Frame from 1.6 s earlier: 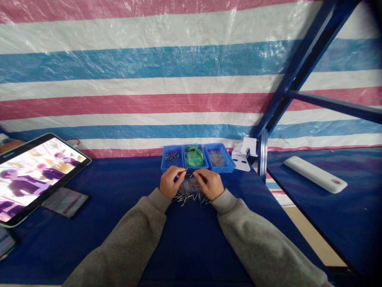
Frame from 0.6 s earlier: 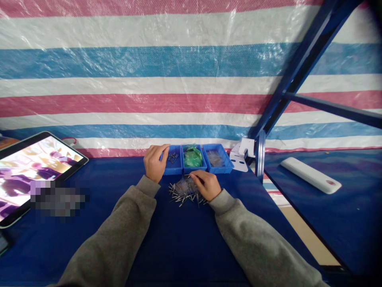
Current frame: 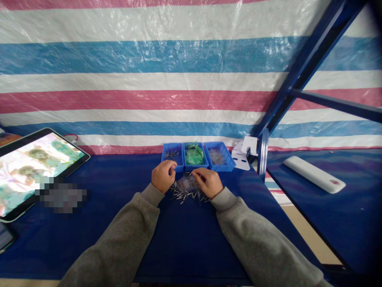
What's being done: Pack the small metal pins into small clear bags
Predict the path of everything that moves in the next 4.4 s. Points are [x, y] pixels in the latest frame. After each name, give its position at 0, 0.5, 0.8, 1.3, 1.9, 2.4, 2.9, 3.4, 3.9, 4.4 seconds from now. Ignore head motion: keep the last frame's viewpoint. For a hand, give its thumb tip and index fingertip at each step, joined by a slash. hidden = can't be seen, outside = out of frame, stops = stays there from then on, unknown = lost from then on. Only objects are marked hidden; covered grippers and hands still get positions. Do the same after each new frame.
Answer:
left hand: [172, 169]/[177, 167] [189, 182]/[182, 179] [187, 181]/[183, 180] [185, 170]/[185, 171] [187, 173]/[189, 173] [189, 175]/[189, 174] [188, 176]/[189, 175] [187, 174]/[187, 178] [188, 175]/[188, 177] [186, 173]/[186, 173]

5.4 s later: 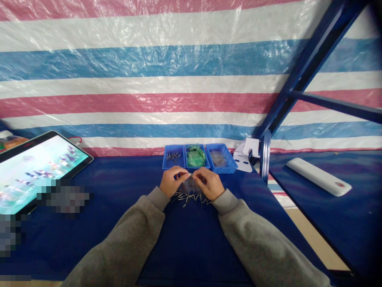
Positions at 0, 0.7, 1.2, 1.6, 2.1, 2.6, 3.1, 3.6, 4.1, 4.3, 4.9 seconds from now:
small clear bag: [191, 176] [190, 175] [193, 176] [190, 173] [190, 170] [191, 172] [205, 164] hidden hidden hidden hidden
left hand: [189, 174]/[189, 175] [188, 174]/[188, 174] [190, 178]/[190, 176] [188, 174]/[189, 174] [186, 171]/[188, 173] [186, 173]/[186, 167] [180, 167]/[180, 167] [186, 177]/[187, 178] [186, 176]/[187, 174] [185, 175]/[188, 172] [189, 177]/[189, 177]
right hand: [195, 177]/[193, 177] [193, 179]/[194, 181] [197, 177]/[196, 180] [194, 177]/[193, 175] [197, 174]/[195, 175] [195, 176]/[194, 177] [206, 166]/[204, 164] [201, 178]/[201, 178] [199, 177]/[198, 177] [199, 173]/[199, 174] [195, 175]/[195, 172]

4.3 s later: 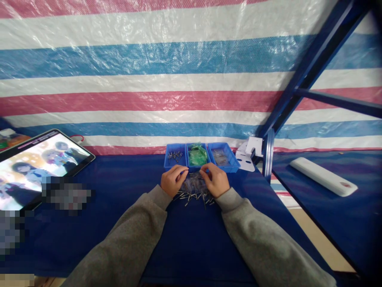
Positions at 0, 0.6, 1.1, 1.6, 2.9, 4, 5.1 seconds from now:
right hand: [202, 172]/[201, 172] [197, 174]/[197, 171] [199, 174]/[195, 166] [199, 174]/[195, 174] [199, 174]/[195, 171] [197, 174]/[196, 175] [200, 173]/[196, 171]

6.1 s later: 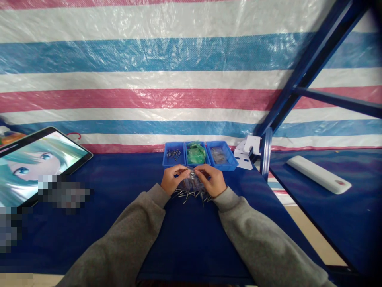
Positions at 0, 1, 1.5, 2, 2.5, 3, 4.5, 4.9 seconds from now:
small clear bag: [192, 172] [191, 169] [194, 168] [212, 157] hidden hidden hidden hidden
left hand: [190, 173]/[190, 173] [189, 171]/[189, 178] [179, 163]/[181, 176] [173, 161]/[176, 171] [176, 163]/[178, 173] [178, 164]/[180, 172] [187, 171]/[186, 179] [188, 173]/[190, 178]
right hand: [197, 173]/[194, 172] [200, 171]/[195, 166] [198, 170]/[199, 171] [210, 163]/[208, 161] [202, 176]/[201, 176] [201, 169]/[199, 169] [196, 172]/[193, 172] [196, 173]/[193, 177]

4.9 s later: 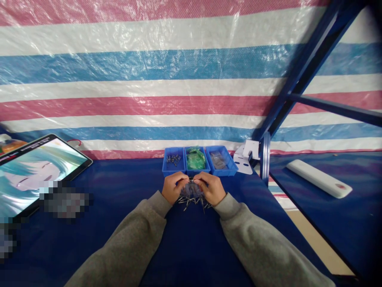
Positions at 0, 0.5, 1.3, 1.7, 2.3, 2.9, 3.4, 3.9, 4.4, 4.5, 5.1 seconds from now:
left hand: [188, 179]/[190, 184] [189, 177]/[188, 177] [190, 179]/[185, 172] [189, 177]/[188, 175] [188, 177]/[190, 175] [186, 176]/[188, 177] [189, 178]/[190, 177] [188, 176]/[190, 175] [190, 178]/[189, 173] [191, 180]/[189, 177] [188, 178]/[189, 180]
right hand: [196, 179]/[194, 183] [196, 178]/[194, 181] [195, 180]/[192, 177] [198, 177]/[196, 179] [195, 179]/[192, 181] [201, 175]/[196, 173] [198, 177]/[194, 179] [200, 175]/[196, 173] [196, 179]/[194, 182] [197, 178]/[195, 183] [194, 182]/[191, 182]

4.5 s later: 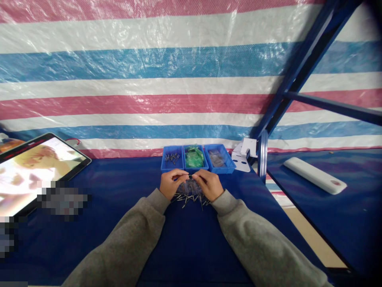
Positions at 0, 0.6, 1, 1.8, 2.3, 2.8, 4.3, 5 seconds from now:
left hand: [189, 178]/[188, 175] [186, 176]/[187, 178] [175, 164]/[178, 157] [181, 176]/[186, 175] [185, 175]/[188, 167] [190, 178]/[189, 180] stops
right hand: [195, 176]/[193, 181] [193, 179]/[190, 180] [197, 175]/[194, 175] [193, 188]/[196, 186] [199, 175]/[200, 178] [196, 176]/[195, 175] [195, 177]/[193, 179] [194, 180]/[194, 184]

